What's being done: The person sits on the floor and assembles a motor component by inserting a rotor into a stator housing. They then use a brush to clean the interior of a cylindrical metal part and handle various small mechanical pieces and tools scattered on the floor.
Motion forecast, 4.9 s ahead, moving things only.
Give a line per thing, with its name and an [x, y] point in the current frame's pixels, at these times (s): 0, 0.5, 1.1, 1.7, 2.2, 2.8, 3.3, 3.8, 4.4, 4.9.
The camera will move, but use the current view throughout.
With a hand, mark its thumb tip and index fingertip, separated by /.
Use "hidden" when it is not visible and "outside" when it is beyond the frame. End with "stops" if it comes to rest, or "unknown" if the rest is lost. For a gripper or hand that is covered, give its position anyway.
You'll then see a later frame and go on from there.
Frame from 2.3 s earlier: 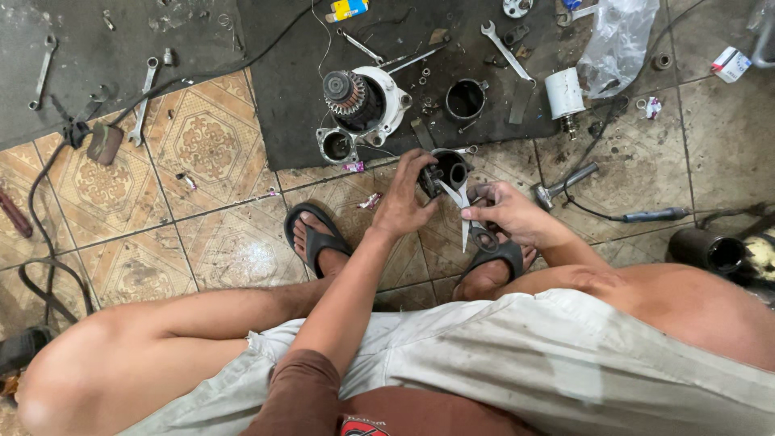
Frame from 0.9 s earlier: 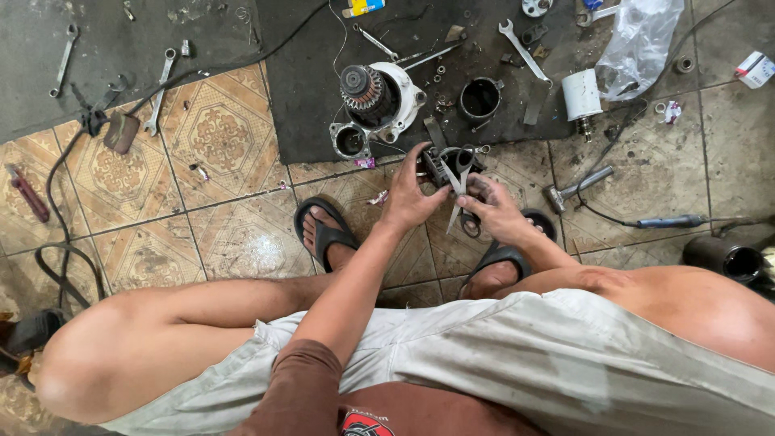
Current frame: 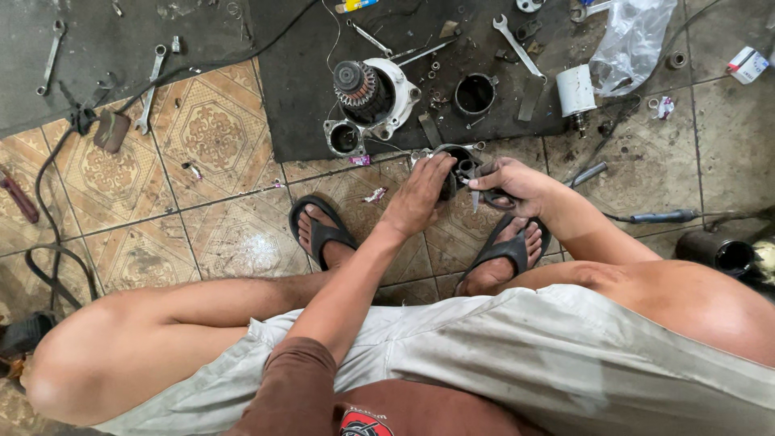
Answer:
black-handled scissors: [476, 184] [485, 156] [502, 179] [488, 161] [485, 160] [479, 159] [477, 160] [480, 162] stops
left hand: [437, 208]/[452, 157] [455, 182]/[434, 139] [456, 201]/[460, 153] [460, 193]/[461, 144] [462, 194]/[457, 145] [462, 191]/[450, 146] [457, 194]/[448, 148] [456, 196]/[449, 149] [460, 192]/[452, 148] [465, 192]/[456, 145]
right hand: [473, 182]/[477, 187] [486, 171]/[485, 154] [474, 184]/[475, 170] [476, 177]/[473, 167] [477, 173]/[478, 164] [472, 178]/[483, 161] [473, 173]/[477, 166] [473, 177]/[479, 163] stops

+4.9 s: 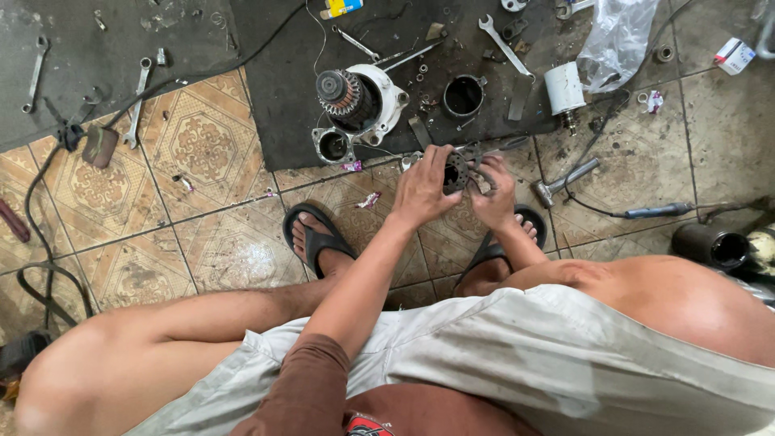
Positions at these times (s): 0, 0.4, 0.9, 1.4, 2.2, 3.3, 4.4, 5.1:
black-handled scissors: [477, 161] [476, 163] [497, 162] [612, 140] [517, 134] stops
left hand: [459, 193]/[448, 146] [459, 196]/[449, 147] [460, 195]/[449, 147] [458, 195]/[447, 145] [452, 191]/[439, 153] [443, 198]/[443, 148] stops
right hand: [469, 181]/[470, 164] [473, 183]/[469, 165] [514, 143]/[502, 160] [600, 126]/[602, 142] [457, 172]/[474, 175] [473, 192]/[455, 172] [443, 200]/[443, 175] [459, 175]/[457, 147]

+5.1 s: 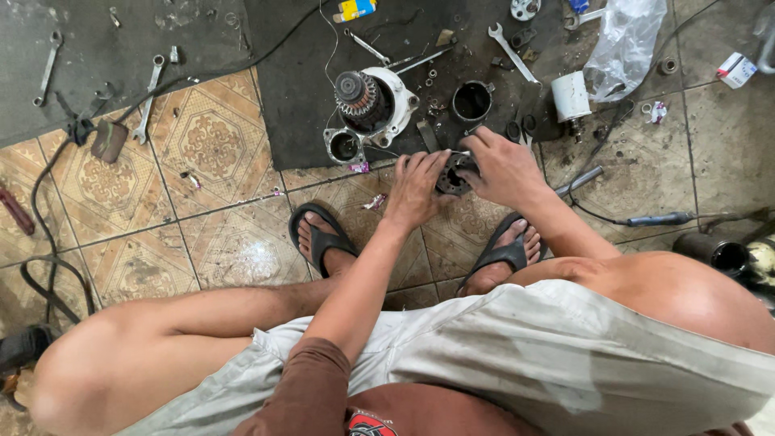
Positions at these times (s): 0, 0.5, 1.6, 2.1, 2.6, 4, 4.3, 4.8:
white cylindrical stator housing with black brush holder: [457, 173] [445, 178] [445, 176] [459, 175] [531, 61] outside [398, 22] [390, 30]
left hand: [451, 202]/[446, 149] [453, 200]/[439, 163] [419, 174]/[417, 145] [419, 157]/[423, 140] [438, 174]/[449, 162] outside outside/[435, 4] outside/[427, 26]
right hand: [464, 180]/[463, 151] [456, 170]/[450, 159] [468, 194]/[442, 153] [476, 197]/[470, 151] [550, 111]/outside unknown

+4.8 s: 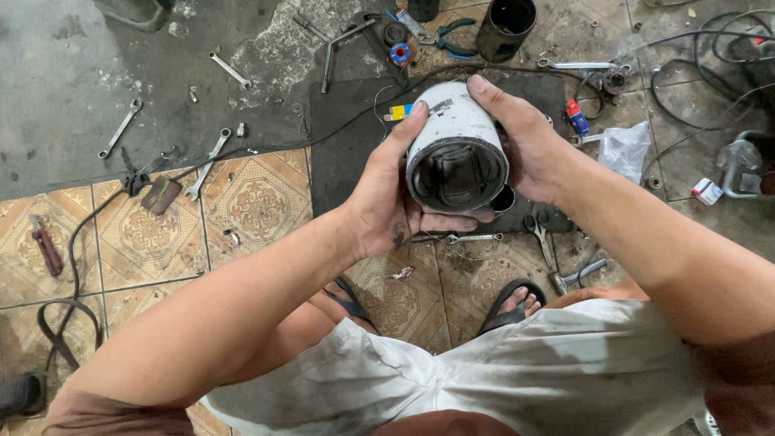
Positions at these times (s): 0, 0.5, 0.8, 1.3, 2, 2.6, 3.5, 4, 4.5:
white cylindrical stator housing with black brush holder: [455, 148] [464, 142] [469, 142] [470, 139] [502, 137] [521, 149] [512, 136] [505, 122] [530, 119]
left hand: [414, 103]/[486, 149] [409, 99]/[483, 151] [412, 100]/[487, 154] [428, 108]/[482, 158] [464, 177]/[466, 169] [480, 229]/[479, 170] [468, 222]/[447, 150] [445, 215]/[469, 176] [445, 158]/[452, 154]
right hand: [479, 78]/[442, 106] [482, 75]/[443, 106] [484, 75]/[448, 108] [490, 74]/[450, 100] [553, 74]/[472, 98] [597, 82]/[483, 86] [587, 68]/[486, 98] [577, 57]/[482, 84] [621, 57]/[510, 73]

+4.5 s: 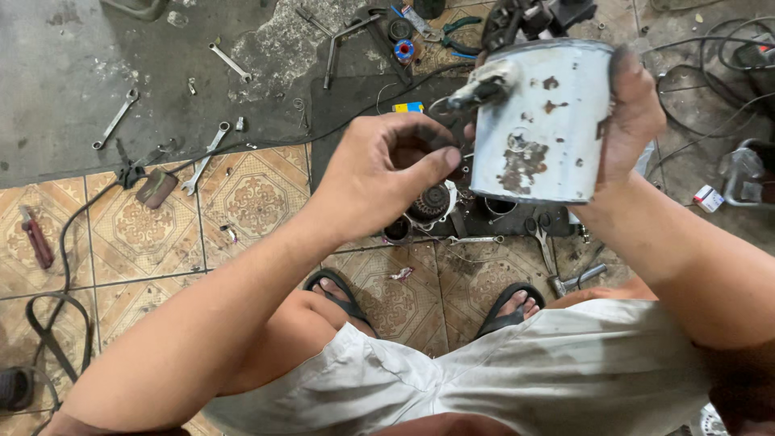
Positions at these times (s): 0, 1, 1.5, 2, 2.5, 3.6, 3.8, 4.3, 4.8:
white cylindrical stator housing with black brush holder: [539, 121] [536, 116] [558, 108] [547, 109] [529, 120] [519, 133] [516, 133] [493, 132] [495, 137]
left hand: [452, 158]/[458, 154] [510, 161]/[492, 189] [491, 162]/[503, 173] [478, 154]/[486, 126] [489, 183]/[494, 158] [484, 195]/[485, 168] [470, 188]/[473, 158] [450, 166]/[440, 141] [470, 152]/[467, 134]
right hand: [638, 60]/[519, 73] [627, 33]/[518, 69] [641, 32]/[529, 65] [625, 28]/[551, 55] [618, 36]/[543, 59] [595, 47]/[521, 60] [588, 50]/[516, 63] [535, 67]/[486, 84] [535, 67]/[474, 92]

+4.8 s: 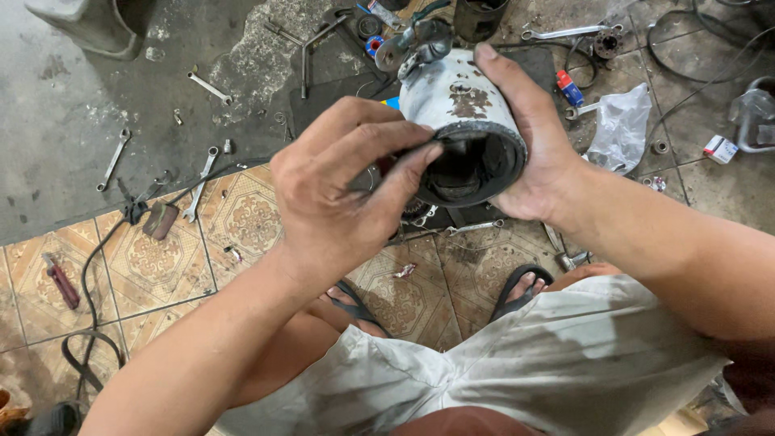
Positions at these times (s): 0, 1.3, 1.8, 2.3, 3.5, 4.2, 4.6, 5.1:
white cylindrical stator housing with black brush holder: [463, 126] [503, 97] [515, 93] [523, 91] [523, 105] [517, 107] [528, 102] [514, 117]
left hand: [427, 150]/[419, 133] [432, 148]/[428, 142] [445, 164]/[437, 146] [440, 178]/[439, 170] [453, 174]/[449, 151] [451, 211]/[445, 179] [479, 290]/[470, 270] [454, 196]/[459, 164]
right hand: [490, 48]/[435, 83] [562, 26]/[503, 49] [586, 20]/[511, 32] [593, 16]/[510, 42] [581, 33]/[506, 50] [578, 41]/[517, 52] [594, 26]/[527, 39] [567, 50]/[510, 63]

